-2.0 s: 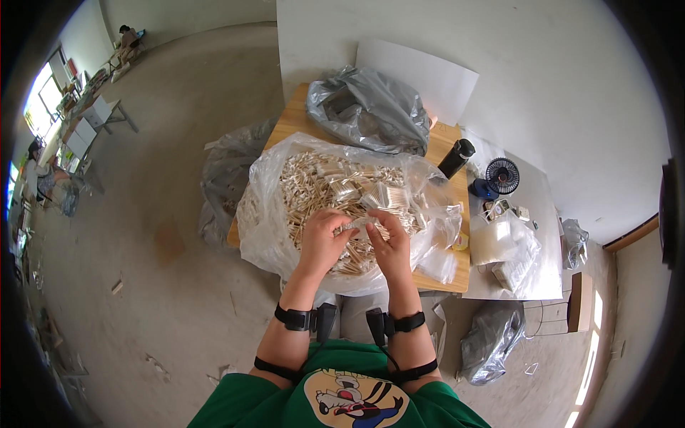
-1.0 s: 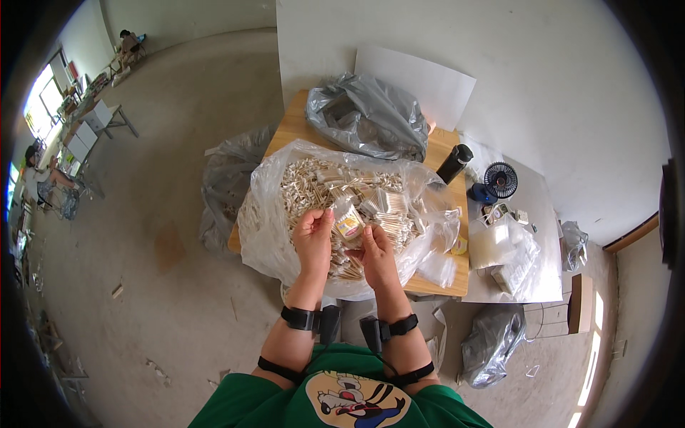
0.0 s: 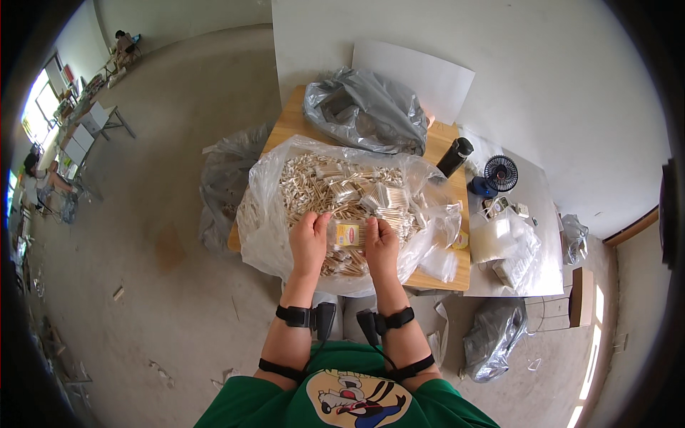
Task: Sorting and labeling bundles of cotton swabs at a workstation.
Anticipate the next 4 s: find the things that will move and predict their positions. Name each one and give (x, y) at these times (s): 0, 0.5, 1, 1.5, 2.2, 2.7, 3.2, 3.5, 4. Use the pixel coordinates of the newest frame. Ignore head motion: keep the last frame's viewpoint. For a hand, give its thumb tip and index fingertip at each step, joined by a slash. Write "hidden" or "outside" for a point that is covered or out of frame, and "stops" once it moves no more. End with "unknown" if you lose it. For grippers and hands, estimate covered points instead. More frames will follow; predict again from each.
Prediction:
small clear plastic swab bag: (345, 233) (335, 228) (298, 216) (309, 220) (441, 264) (444, 269) (441, 268) stops
yellow paper label: (347, 234) (344, 228) (327, 224) (363, 223) (477, 301) (458, 239) stops
left hand: (328, 213)/(318, 226) (314, 209)/(306, 223) (280, 201)/(275, 213) (285, 208)/(283, 217) (437, 247)/(428, 253) (442, 264)/(444, 248) (438, 264)/(436, 244) (434, 260)/(435, 239) (450, 265)/(453, 259)
right hand: (368, 221)/(366, 228) (374, 213)/(373, 222) (340, 221)/(346, 211) (359, 226)/(362, 224) (480, 303)/(479, 306) (458, 243)/(459, 243) (454, 250)/(460, 249) (446, 264)/(455, 258) (454, 260)/(461, 255)

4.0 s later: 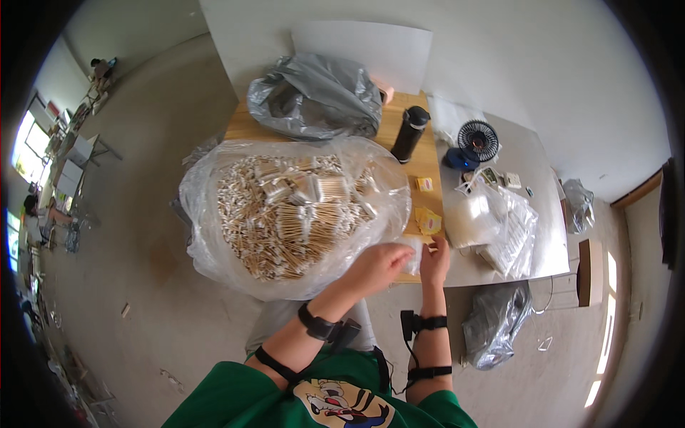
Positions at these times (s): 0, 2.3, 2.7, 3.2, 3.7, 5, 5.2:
small clear plastic swab bag: (329, 189) (281, 232) (286, 236) (299, 232) (310, 231) (301, 220) (297, 222)
left hand: (404, 259)/(409, 251) (282, 230)/(280, 238) (292, 239)/(287, 244) (299, 240)/(297, 244) (306, 240)/(300, 241) (277, 226)/(268, 217) (269, 218)/(275, 210)
right hand: (425, 246)/(434, 239) (291, 237)/(294, 223) (295, 244)/(291, 229) (303, 244)/(303, 223) (309, 244)/(306, 227) (316, 230)/(315, 216) (312, 232)/(310, 218)

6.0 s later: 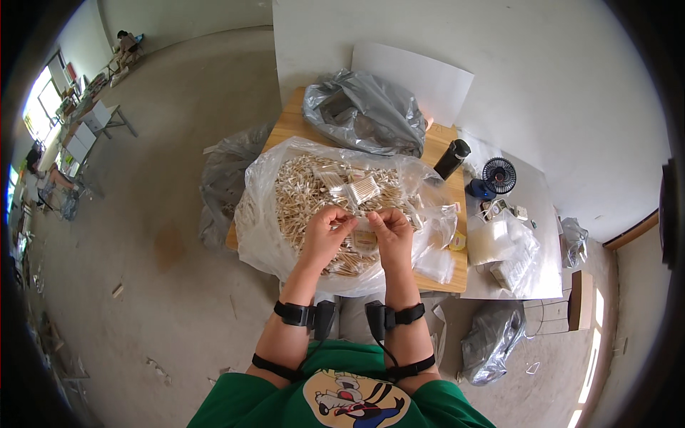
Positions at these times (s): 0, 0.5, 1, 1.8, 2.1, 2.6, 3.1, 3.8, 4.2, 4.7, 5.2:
small clear plastic swab bag: (363, 232) (364, 231) (342, 213) (352, 231) (343, 227) (326, 215) (296, 204) (297, 213) (326, 218) (336, 212) (448, 263)
yellow paper label: hidden hidden (339, 219) (351, 231) (345, 229) (329, 218) (331, 211) (331, 205) (352, 206) (412, 231) (467, 254)
left hand: (354, 221)/(349, 219) (358, 221)/(353, 223) (314, 201)/(314, 204) (342, 212)/(333, 226) (323, 208)/(314, 221) (316, 201)/(304, 208) (277, 191)/(271, 198) (276, 197)/(270, 202) (306, 200)/(300, 205) (320, 194)/(312, 202) (421, 242)/(417, 250)
right hand: (371, 214)/(373, 221) (371, 205)/(372, 214) (370, 208)/(362, 215) (368, 213)/(363, 220) (382, 212)/(377, 223) (371, 209)/(378, 204) (329, 228)/(329, 214) (330, 220)/(327, 207) (359, 215)/(366, 208) (357, 220)/(360, 207) (478, 254)/(477, 247)

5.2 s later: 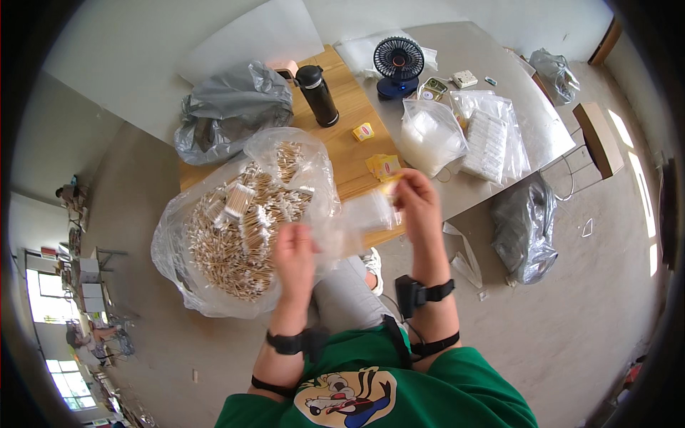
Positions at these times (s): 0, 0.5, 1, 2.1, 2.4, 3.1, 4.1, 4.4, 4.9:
small clear plastic swab bag: (335, 235) (372, 212) (387, 212) (361, 221) stops
yellow paper label: (391, 186) (395, 178) (382, 165) (377, 175) stops
small clear plastic swab bag: (238, 200) (238, 200) (238, 200) (243, 195) (236, 222) (234, 256) (234, 249) stops
left hand: (303, 224)/(308, 232) (347, 206)/(343, 202) (381, 212)/(367, 191) (243, 211)/(238, 200) (240, 234)/(232, 224) (231, 260)/(234, 265) (248, 259)/(245, 263) stops
right hand: (400, 182)/(393, 174) (406, 175)/(405, 170) (392, 176)/(391, 165) (409, 219)/(410, 213) (283, 218)/(284, 192) (241, 236)/(241, 217) (252, 256)/(247, 244) (255, 255)/(249, 243) (247, 254)/(244, 238)

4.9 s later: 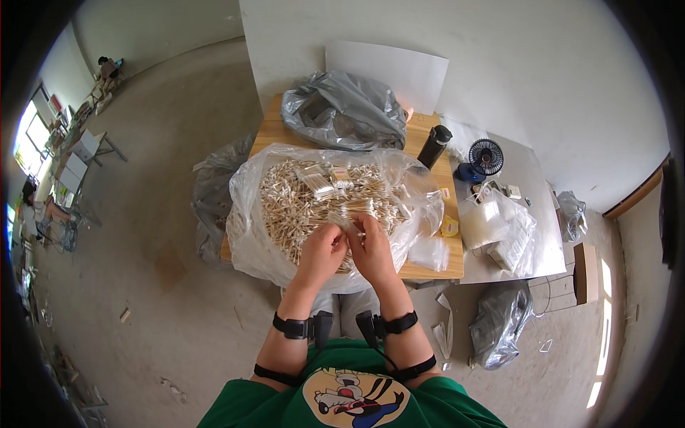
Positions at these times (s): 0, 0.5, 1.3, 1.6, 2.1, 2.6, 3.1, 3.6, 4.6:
small clear plastic swab bag: (347, 224) (346, 224) (329, 227) (329, 223) (324, 220) (319, 220) (321, 214) (331, 230) (285, 217)
yellow paper label: hidden (341, 224) hidden hidden hidden hidden (327, 218) (333, 230) (325, 234)
left hand: (343, 237)/(339, 236) (327, 219)/(325, 217) (333, 226)/(326, 221) (327, 218)/(321, 218) (316, 213)/(313, 213) (307, 208)/(306, 215) (298, 210)/(301, 217) (318, 212)/(313, 229) (262, 211)/(261, 227)
right hand: (352, 231)/(359, 217) (363, 228)/(359, 215) (340, 221)/(342, 218) (334, 213)/(336, 213) (332, 203)/(335, 205) (327, 195)/(331, 200) (350, 203)/(335, 212) (353, 207)/(345, 219) (334, 235)/(337, 231)

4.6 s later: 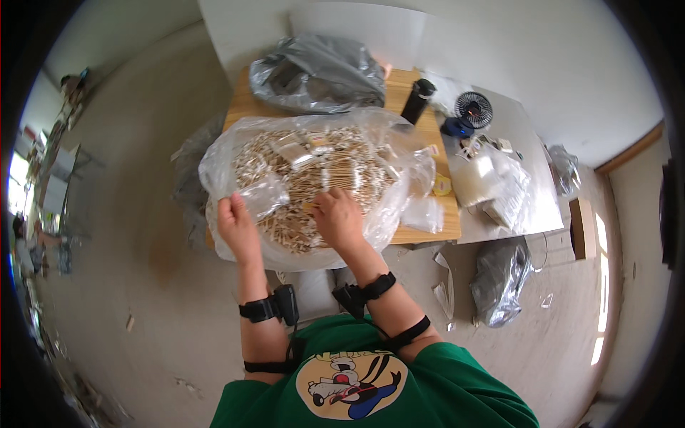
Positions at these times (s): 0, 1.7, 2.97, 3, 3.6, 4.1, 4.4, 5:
small clear plastic swab bag: (263, 196) (435, 219) hidden hidden (426, 219) stops
yellow paper label: (309, 208) (440, 188) stops
small clear plastic swab bag: hidden hidden (385, 157) (383, 158) (343, 194) (338, 195) (343, 200) (348, 198)
left hand: (238, 193)/(240, 210) (429, 228)/(423, 207) (309, 202)/(298, 186) (311, 202)/(300, 184) (332, 205)/(334, 211) (341, 205)/(338, 209) stops
right hand: (319, 207)/(323, 203) (442, 189)/(449, 185) (387, 169)/(386, 156) (385, 166)/(385, 152) (358, 192)/(361, 177) (349, 207)/(348, 198) (350, 212)/(350, 196) (354, 205)/(360, 188)

